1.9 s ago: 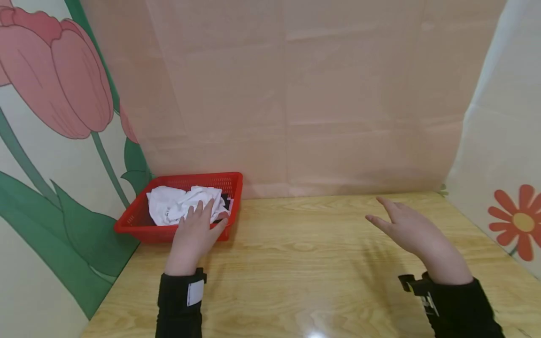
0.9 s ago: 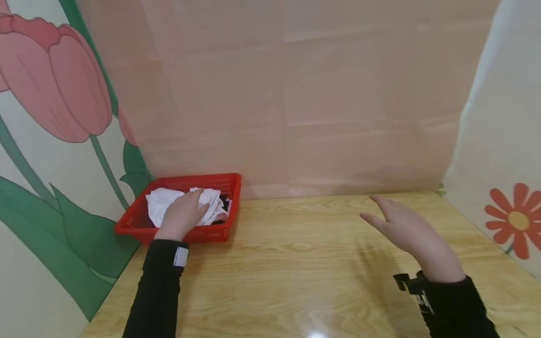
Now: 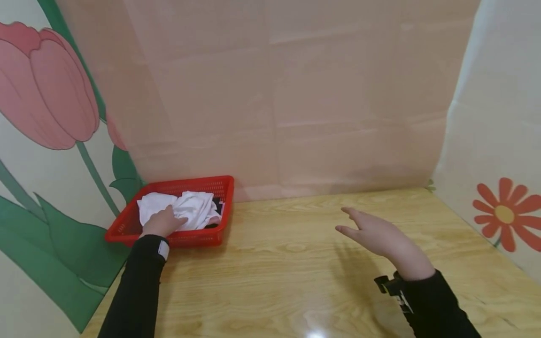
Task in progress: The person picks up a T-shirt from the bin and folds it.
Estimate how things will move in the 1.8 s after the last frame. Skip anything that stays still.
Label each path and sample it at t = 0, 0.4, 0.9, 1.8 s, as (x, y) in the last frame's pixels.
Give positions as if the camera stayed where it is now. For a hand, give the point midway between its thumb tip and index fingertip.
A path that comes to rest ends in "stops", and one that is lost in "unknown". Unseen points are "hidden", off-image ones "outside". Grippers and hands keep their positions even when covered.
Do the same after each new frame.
white printed T-shirt: (186, 209) (185, 209) (184, 209) (174, 203)
left hand: (193, 216) (195, 217) (193, 210) (188, 179)
right hand: (352, 216) (351, 219) (337, 228) (326, 216)

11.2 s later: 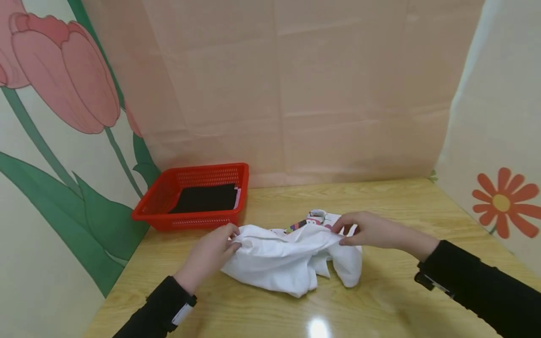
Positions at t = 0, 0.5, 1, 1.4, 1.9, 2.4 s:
left hand: (254, 243) (254, 262) (248, 262) (241, 257) (245, 257) (236, 225)
right hand: (350, 238) (345, 260) (351, 247) (355, 239) (355, 240) (361, 208)

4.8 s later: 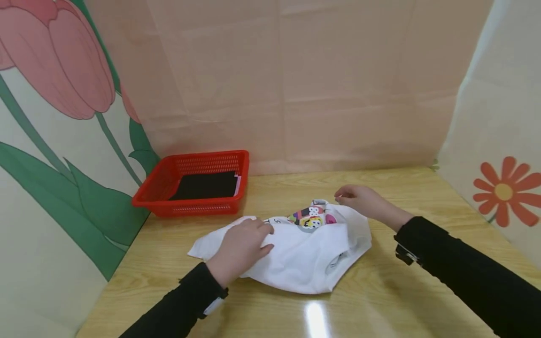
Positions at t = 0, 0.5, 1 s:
white printed T-shirt: (292, 249) (291, 238) (290, 238)
left hand: (286, 241) (334, 277) (331, 278)

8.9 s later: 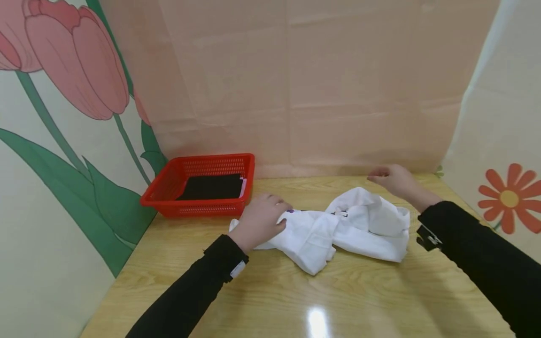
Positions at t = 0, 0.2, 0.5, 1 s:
left hand: (302, 216) (327, 227) (344, 249) (333, 243)
right hand: (380, 179) (395, 186) (389, 194) (384, 196)

